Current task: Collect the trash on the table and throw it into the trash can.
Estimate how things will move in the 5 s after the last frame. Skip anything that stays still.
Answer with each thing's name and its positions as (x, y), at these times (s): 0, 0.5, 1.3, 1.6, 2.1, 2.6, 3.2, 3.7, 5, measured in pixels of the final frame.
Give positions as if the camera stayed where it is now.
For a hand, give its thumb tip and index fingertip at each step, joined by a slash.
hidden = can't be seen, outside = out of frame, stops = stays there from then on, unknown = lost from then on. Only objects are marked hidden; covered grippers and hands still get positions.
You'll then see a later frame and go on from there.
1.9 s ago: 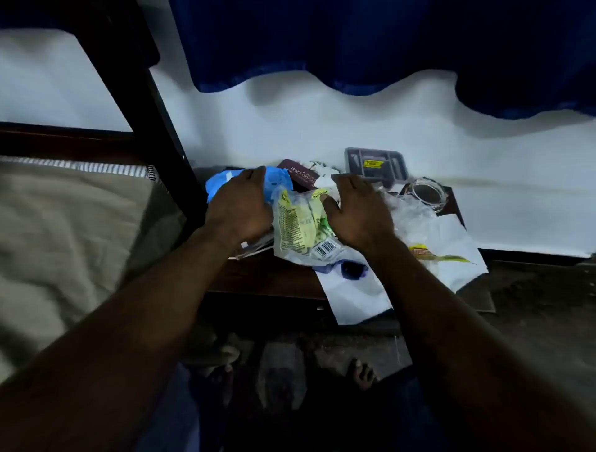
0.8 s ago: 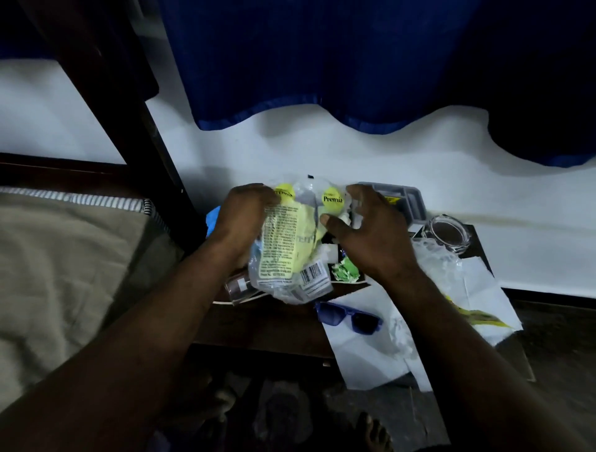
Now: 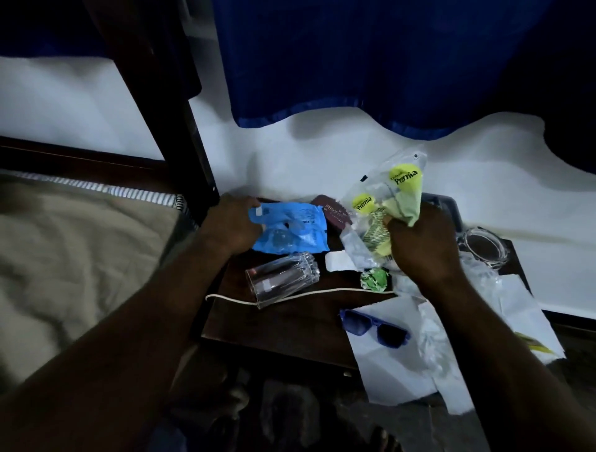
clear plastic packet with yellow-green label: (384, 207) (395, 200) (472, 198) (492, 208) (467, 262) (446, 239) (563, 192) (589, 213) (546, 221)
blue plastic wrapper: (289, 228) (282, 223) (382, 217) (432, 241) (414, 308) (404, 296) (417, 326) (469, 393) (482, 319)
crumpled clear plastic bag: (480, 280) (480, 280) (480, 280) (480, 280) (480, 280) (464, 284) (546, 232) (589, 267) (572, 300)
large crumpled white tissue: (433, 340) (433, 340) (433, 340) (433, 340) (433, 340) (433, 340) (433, 340) (476, 343) (397, 233)
left hand: (260, 229)/(258, 209) (258, 241)/(261, 227) (322, 192)/(318, 191) (342, 205)/(346, 204) (359, 244)/(348, 249) (356, 241)/(374, 238) (414, 276)/(392, 268) (491, 361)/(474, 313) (398, 210)/(391, 210)
right hand: (390, 218)/(388, 217) (384, 195)/(399, 220) (477, 212)/(484, 215) (487, 207)/(510, 195) (452, 275)/(480, 252) (457, 250)/(470, 236) (527, 180)/(541, 210) (566, 220)/outside (535, 228)/(535, 231)

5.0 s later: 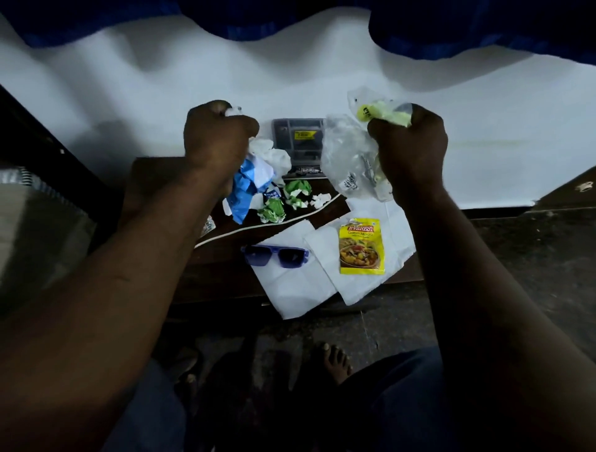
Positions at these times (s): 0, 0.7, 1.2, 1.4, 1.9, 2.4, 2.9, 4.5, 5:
blue plastic wrapper: (247, 186) (244, 196) (251, 194) (246, 197) (243, 193) (258, 203) (271, 208) (496, 284) outside
crumpled clear plastic bag: (352, 160) (376, 214) (402, 260) (397, 266) (390, 264) (382, 236) (397, 250) (594, 259) hidden
large crumpled white tissue: (268, 157) (272, 158) (277, 157) (273, 166) (268, 162) (285, 175) (296, 183) (558, 205) hidden
yellow spice sachet: (360, 246) (360, 246) (360, 246) (349, 245) (345, 248) (334, 206) (353, 221) hidden hidden
white paper napkin: (363, 252) (363, 252) (363, 252) (363, 252) (361, 244) (324, 229) (335, 232) (328, 206) (328, 206)
left hand: (254, 129)/(240, 129) (260, 94)/(265, 121) (261, 97)/(262, 118) (263, 106)/(267, 122) (251, 106)/(254, 123) (276, 116)/(276, 132) (291, 126)/(287, 141) outside/(571, 218) outside
right hand: (373, 121)/(379, 126) (365, 152)/(377, 172) (380, 219)/(385, 227) (369, 232)/(382, 228) (368, 229)/(381, 216) (363, 186)/(374, 190) (373, 211)/(380, 204) unknown

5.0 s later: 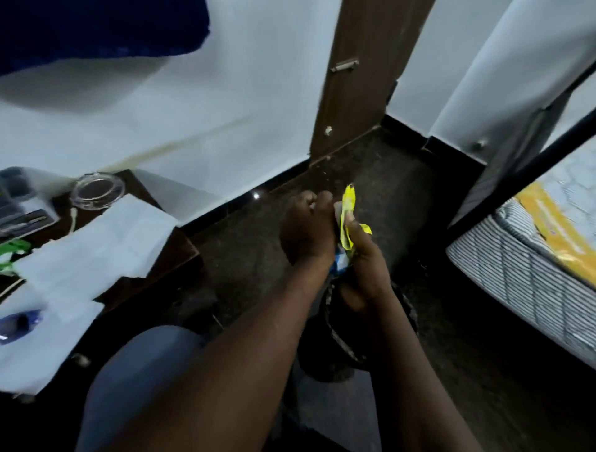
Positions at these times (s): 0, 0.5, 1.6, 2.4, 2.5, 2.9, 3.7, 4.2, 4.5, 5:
clear plastic packet with yellow-green label: hidden hidden (356, 309) (280, 270) (279, 272) (281, 273) (273, 294) (266, 315) hidden hidden
blue plastic wrapper: (339, 265) (368, 323) (336, 304) (263, 276) (260, 276) (249, 282) (249, 298) stops
yellow spice sachet: hidden (383, 262) (265, 257) (265, 257) (265, 257) (265, 257) hidden hidden hidden hidden
black round trash can: (371, 322) (371, 322) (355, 313) (278, 281) (268, 277) stops
left hand: (327, 195)/(328, 211) (368, 256)/(373, 266) (323, 307)/(316, 304) (258, 283)/(250, 276) (258, 283)/(255, 282) (268, 279)/(265, 279) (258, 263)/(263, 266) (207, 230)/(219, 243) (45, 215)/(79, 240) outside

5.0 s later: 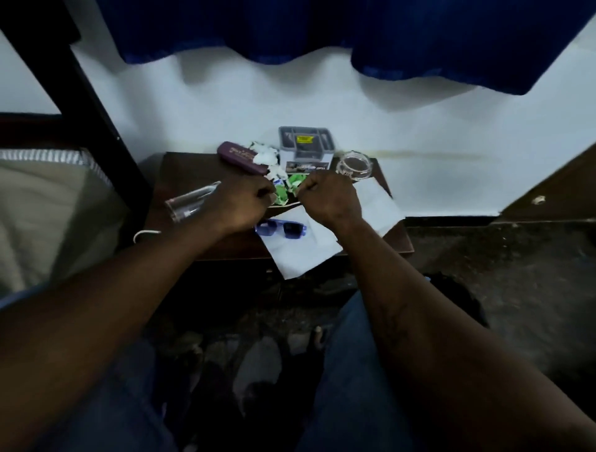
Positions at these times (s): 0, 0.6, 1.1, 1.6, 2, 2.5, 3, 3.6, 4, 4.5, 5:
crumpled green and white wrapper: (280, 195) (276, 195) (273, 188) (313, 162) (322, 155) (339, 153) (332, 167) (296, 171) (297, 170) (294, 163) (291, 164)
small white paper strip: (256, 188) (256, 188) (256, 188) (266, 181) (254, 202) (264, 197) hidden hidden hidden hidden hidden
crumpled white paper scrap: (265, 158) (265, 158) (265, 158) (265, 158) (265, 158) (265, 158) (265, 158) (265, 158) (268, 155) (238, 150) hidden
left hand: (272, 194)/(272, 196) (241, 186)/(243, 177) (255, 174)/(254, 170) (261, 198)/(270, 192) (273, 175)/(265, 169) (263, 197)/(263, 180) (267, 171)/(274, 168) (251, 165)/(256, 148) (258, 161)/(259, 154) (231, 132)/(235, 131) (243, 140)/(244, 140)
right hand: (308, 190)/(302, 193) (277, 202)/(272, 186) (267, 171)/(281, 174) (316, 147)/(322, 146) (323, 139)/(319, 137) (342, 137)/(334, 136) (327, 148)/(325, 145) (283, 174)/(286, 169) (281, 170)/(287, 167) (274, 161)/(282, 163) (272, 162)/(279, 163)

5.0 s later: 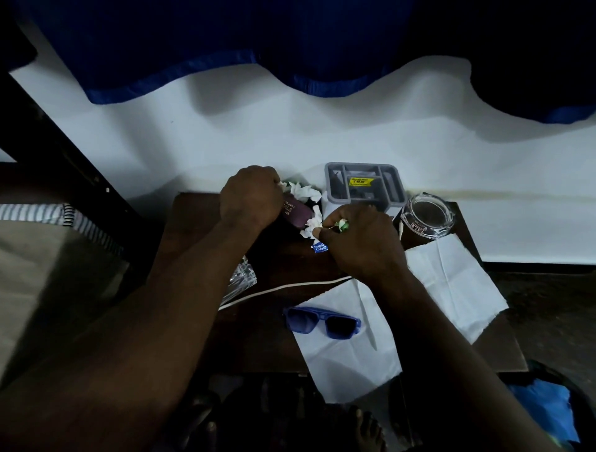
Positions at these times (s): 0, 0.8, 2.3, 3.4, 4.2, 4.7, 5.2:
crumpled green and white wrapper: (342, 225) (343, 221) (367, 212) (362, 215) (342, 230) (330, 238) hidden
blue and white paper scrap: (316, 237) (316, 237) (316, 237) (316, 237) (316, 246) (320, 245) (354, 230)
left hand: (275, 185)/(277, 182) (295, 180)/(284, 188) (320, 211)/(307, 215) (313, 223)/(306, 218) (315, 196)/(291, 209) (312, 212)/(293, 213) (329, 236)/(316, 223)
right hand: (316, 227)/(325, 226) (317, 222)/(324, 223) (347, 215)/(345, 215) (338, 219)/(342, 222) (313, 249)/(319, 236) (322, 250)/(319, 239) (369, 206)/(361, 208)

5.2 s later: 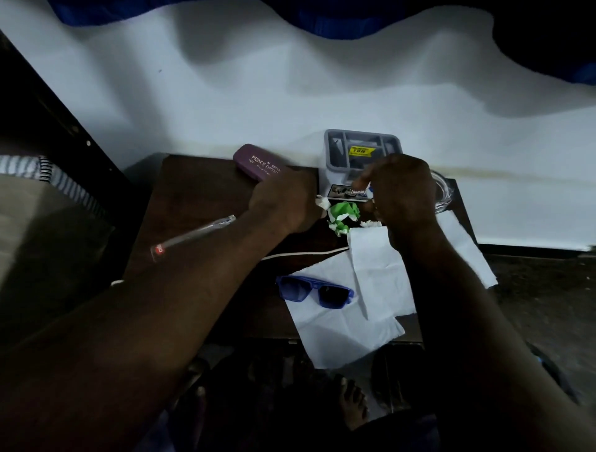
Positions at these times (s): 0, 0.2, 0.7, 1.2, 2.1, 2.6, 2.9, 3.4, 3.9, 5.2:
blue and white paper scrap: (353, 199) (370, 192) hidden hidden hidden hidden hidden hidden hidden hidden
crumpled green and white wrapper: (343, 216) (343, 216) (343, 216) (343, 216) (323, 220) (331, 184) (325, 177) (328, 191) hidden (322, 202)
tiny white paper wad: (371, 224) (371, 224) (371, 224) (371, 224) (371, 224) (371, 224) (371, 224) (379, 214) (388, 202) hidden
left hand: (326, 206)/(313, 193) (324, 203)/(311, 194) (302, 175)/(301, 178) (336, 205)/(326, 202) (329, 194)/(321, 189) (319, 178)/(327, 182) (341, 156)/(335, 164) (338, 184)/(328, 174) (337, 185)/(343, 161) (343, 153)/(315, 179)
right hand: (371, 175)/(362, 176) (370, 172)/(363, 175) (366, 158)/(362, 170) (386, 136)/(367, 175) (402, 144)/(380, 179) (364, 198)/(362, 206) (388, 206)/(388, 220) (354, 220)/(371, 211) (388, 199)/(395, 201) (403, 166)/(409, 199)

